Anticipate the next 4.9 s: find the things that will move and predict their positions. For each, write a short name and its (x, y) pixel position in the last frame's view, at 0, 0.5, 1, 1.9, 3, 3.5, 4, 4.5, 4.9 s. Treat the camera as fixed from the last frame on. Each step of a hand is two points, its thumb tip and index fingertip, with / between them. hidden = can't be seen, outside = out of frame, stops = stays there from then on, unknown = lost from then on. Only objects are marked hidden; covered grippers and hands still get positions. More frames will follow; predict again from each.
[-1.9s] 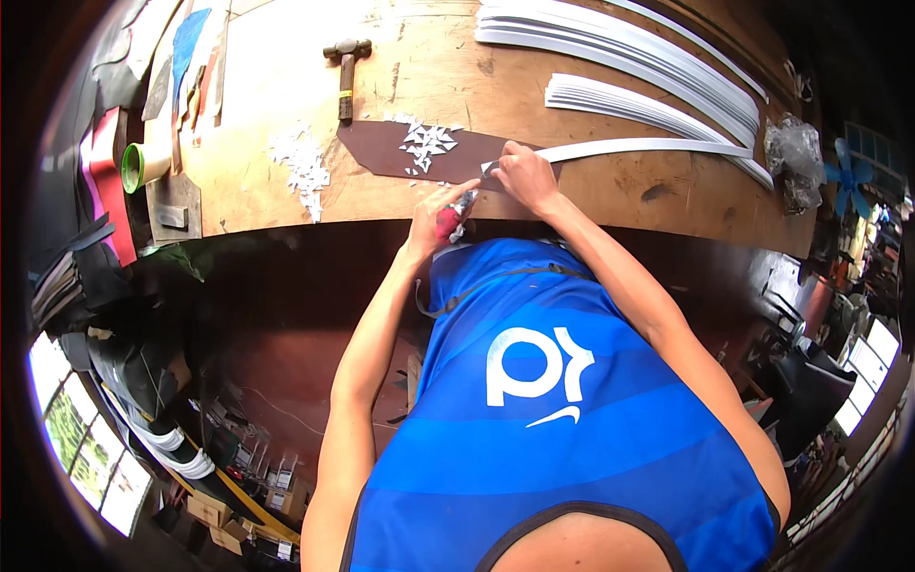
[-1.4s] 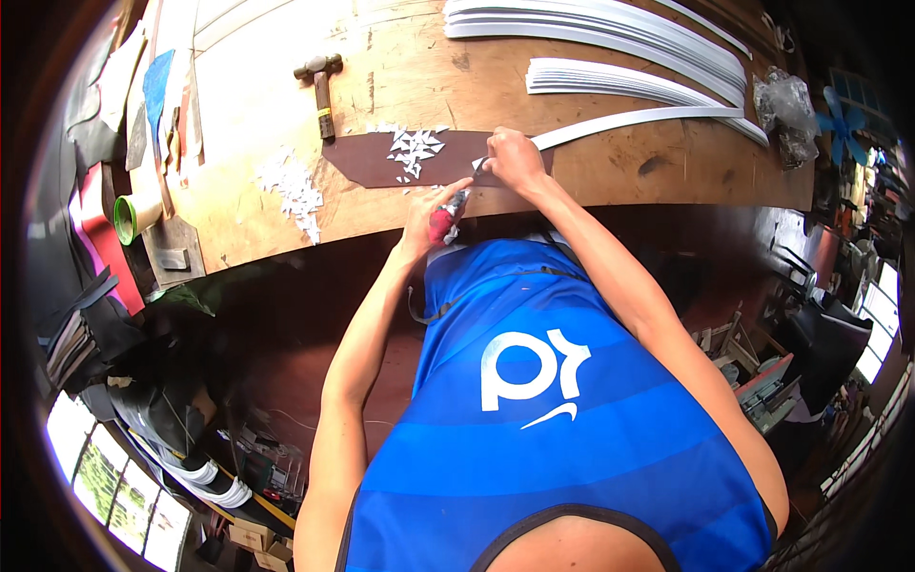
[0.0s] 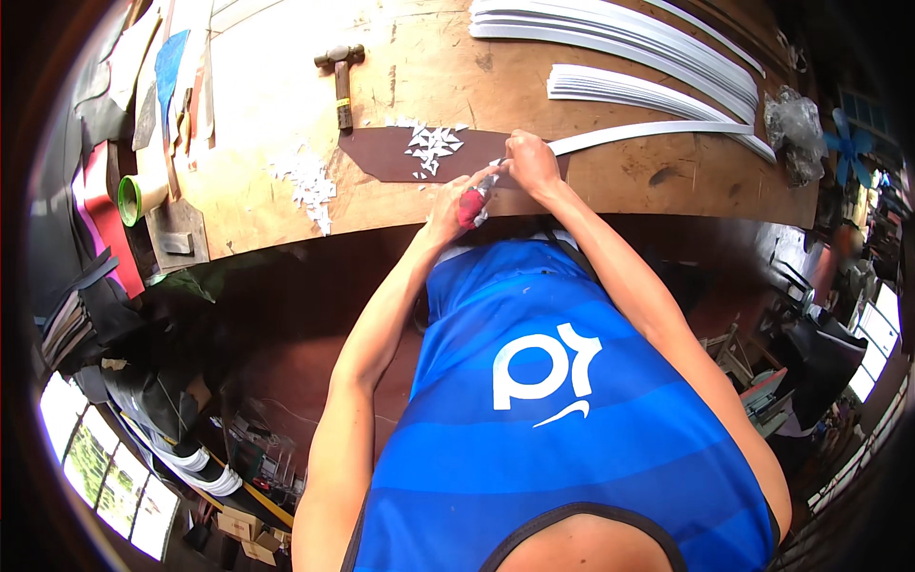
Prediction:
knife with red taped handle: (478, 196) (473, 212) (461, 211) (462, 213) (496, 223) (521, 214) (527, 220) (525, 216) (534, 219)
left hand: (488, 201)/(494, 170) (482, 207)/(490, 177) (476, 202)/(482, 178) (478, 206)/(485, 181) (498, 202)/(484, 189) (516, 197)/(498, 189) stops
right hand: (504, 166)/(513, 162) (505, 167)/(514, 163) (506, 166)/(517, 159) (500, 167)/(510, 160) (500, 164)/(491, 162) (501, 161)/(493, 159) (500, 162)/(494, 164) stops

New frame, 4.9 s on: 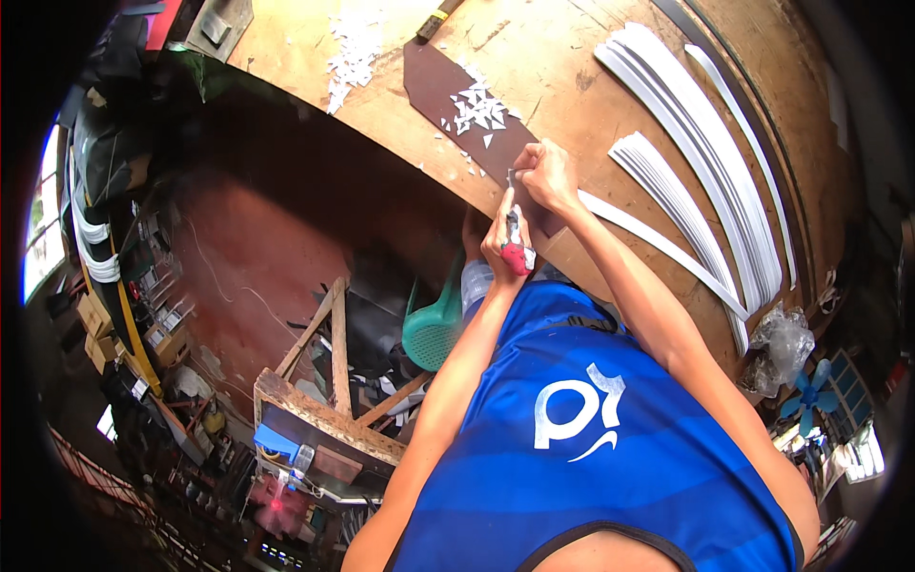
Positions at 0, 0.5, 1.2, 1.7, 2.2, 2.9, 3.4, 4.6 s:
knife with red taped handle: (513, 237) (474, 211) (464, 196) (464, 195) (469, 181) (520, 177) (511, 161) (586, 20)
long white strip: (658, 240) (658, 242) (659, 240) (661, 241) (661, 244) (669, 250) (665, 239) (705, 190)
small dark cutting template: (516, 174) (519, 170) (525, 175) (523, 175) (524, 175) (616, 214) (600, 254) (727, 281)
left hand: (518, 212)/(507, 190) (493, 196)/(493, 174) (474, 194)/(501, 175) (473, 194)/(502, 177) (481, 186)/(501, 168) (510, 168)/(528, 157) (499, 165)/(499, 153) (582, 31)/(575, 24)
right hand: (525, 173)/(523, 170) (525, 172)/(533, 157) (527, 179)/(539, 159) (527, 178)/(539, 160) (527, 179)/(540, 163) (607, 200)/(605, 194) (611, 240)/(603, 232) (731, 271)/(728, 276)

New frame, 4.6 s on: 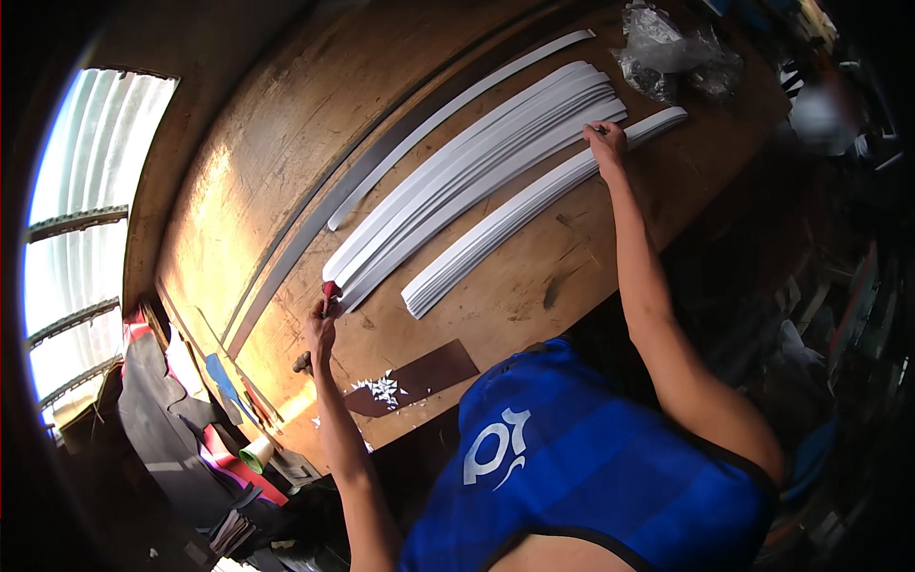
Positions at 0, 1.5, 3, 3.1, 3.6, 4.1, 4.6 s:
knife with red taped handle: (330, 296) (428, 397) (423, 413) (432, 410) (448, 396) (412, 411) (440, 411)
left hand: (337, 303)/(335, 302) (433, 384)/(425, 376) (426, 399)/(421, 390) (431, 396)/(426, 388) (450, 386)/(444, 378) (410, 393)/(403, 388) (437, 405)/(423, 392)
right hand: (585, 126)/(597, 124) (484, 354)/(448, 324) (484, 353)/(447, 324) (484, 353)/(447, 324) (483, 353)/(446, 324) (483, 352)/(447, 324) (438, 264)/(424, 248)

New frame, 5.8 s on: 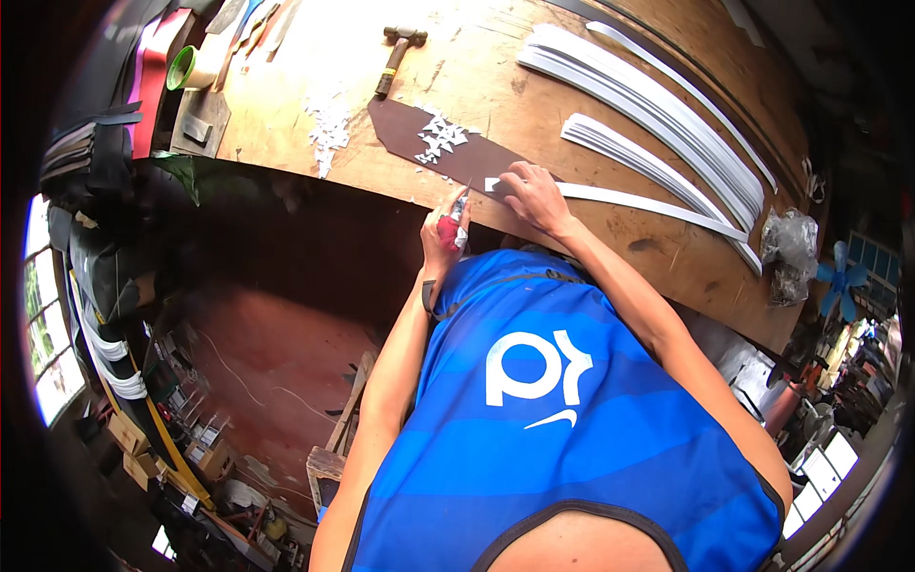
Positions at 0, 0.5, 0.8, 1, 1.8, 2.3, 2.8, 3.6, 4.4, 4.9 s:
knife with red taped handle: (453, 220) (469, 231) (479, 231) (478, 232) (480, 232) (479, 236) (478, 237) (472, 234) (454, 211) (455, 207)
left hand: (467, 205)/(463, 191) (482, 213)/(477, 199) (487, 211)/(482, 197) (488, 211)/(482, 196) (490, 211)/(483, 195) (490, 219)/(488, 199) (489, 219)/(486, 201) (485, 214)/(485, 200) (470, 206)/(481, 191) (473, 204)/(486, 190)
right hand: (510, 196)/(501, 176) (510, 191)/(504, 187) (507, 192)/(503, 188) (506, 192)/(502, 187) (507, 194)/(503, 192) (508, 194)/(504, 190) (523, 196)/(517, 188) (506, 194)/(506, 192) stops

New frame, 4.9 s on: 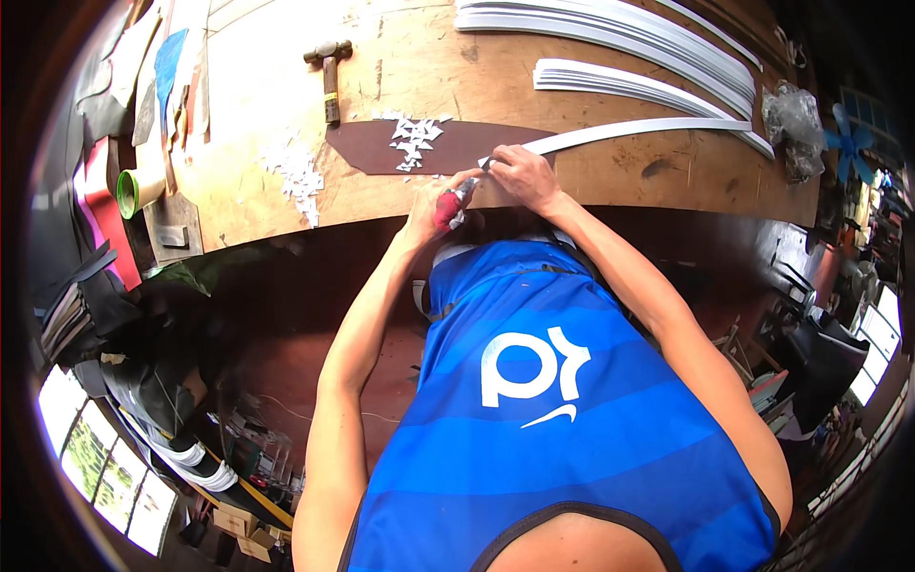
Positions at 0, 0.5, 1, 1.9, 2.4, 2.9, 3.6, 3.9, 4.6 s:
knife with red taped handle: (456, 200) (464, 191) (465, 199) (452, 201) (436, 199) (504, 214) (516, 213) stops
left hand: (473, 191)/(480, 172) (477, 187)/(484, 163) (474, 192)/(481, 170) (469, 197)/(474, 175) (448, 184)/(443, 168) (499, 194)/(482, 187) (506, 192)/(492, 184) stops
right hand: (493, 172)/(499, 171) (493, 170)/(498, 167) (496, 172)/(501, 171) (497, 169)/(503, 166) (494, 161)/(496, 157) (489, 159)/(484, 158) stops

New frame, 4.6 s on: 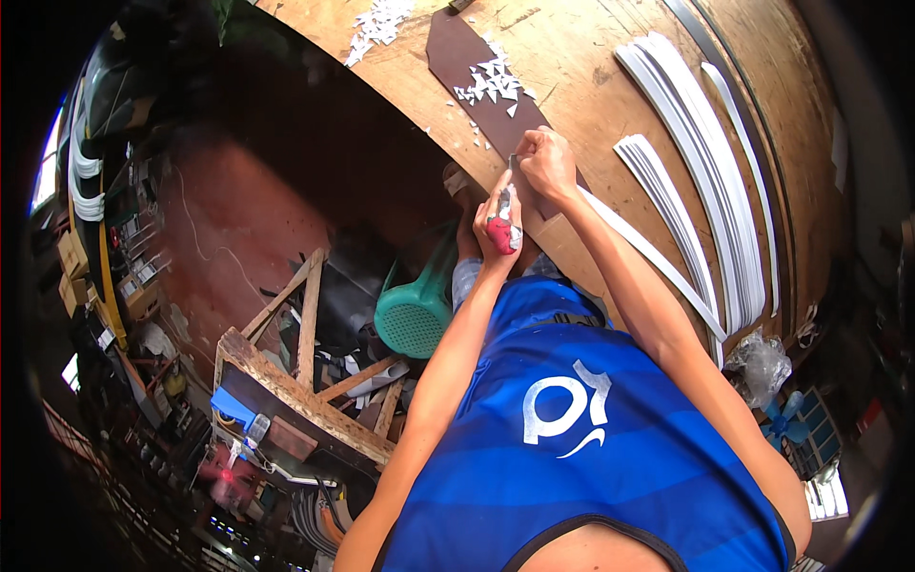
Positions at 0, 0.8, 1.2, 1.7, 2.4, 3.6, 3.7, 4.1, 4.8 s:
knife with red taped handle: (503, 217) (494, 216) (497, 218) (502, 206) (495, 147) (568, 35) (569, 30) (534, 31) (613, 27)
long white strip: (645, 246) (645, 247) (646, 246) (646, 247) (635, 243) (682, 227) (680, 225) (674, 214) (704, 204)
small dark cutting template: (516, 160) (513, 159) (513, 159) (516, 151) (572, 174) hidden hidden hidden hidden
left hand: (514, 196)/(508, 175) (504, 192)/(498, 174) (509, 196)/(504, 178) (511, 182)/(505, 162) (492, 141)/(503, 130) (560, 45)/(556, 39) (560, 38)/(553, 27) (526, 44)/(518, 37) (608, 33)/(604, 24)
right hand: (527, 156)/(523, 154) (522, 157)/(520, 155) (523, 158)/(521, 156) (528, 153)/(522, 149) (560, 172)/(571, 164) (734, 318)/(731, 314) (729, 313)/(724, 310) (715, 275)/(697, 285) (730, 306)/(725, 304)

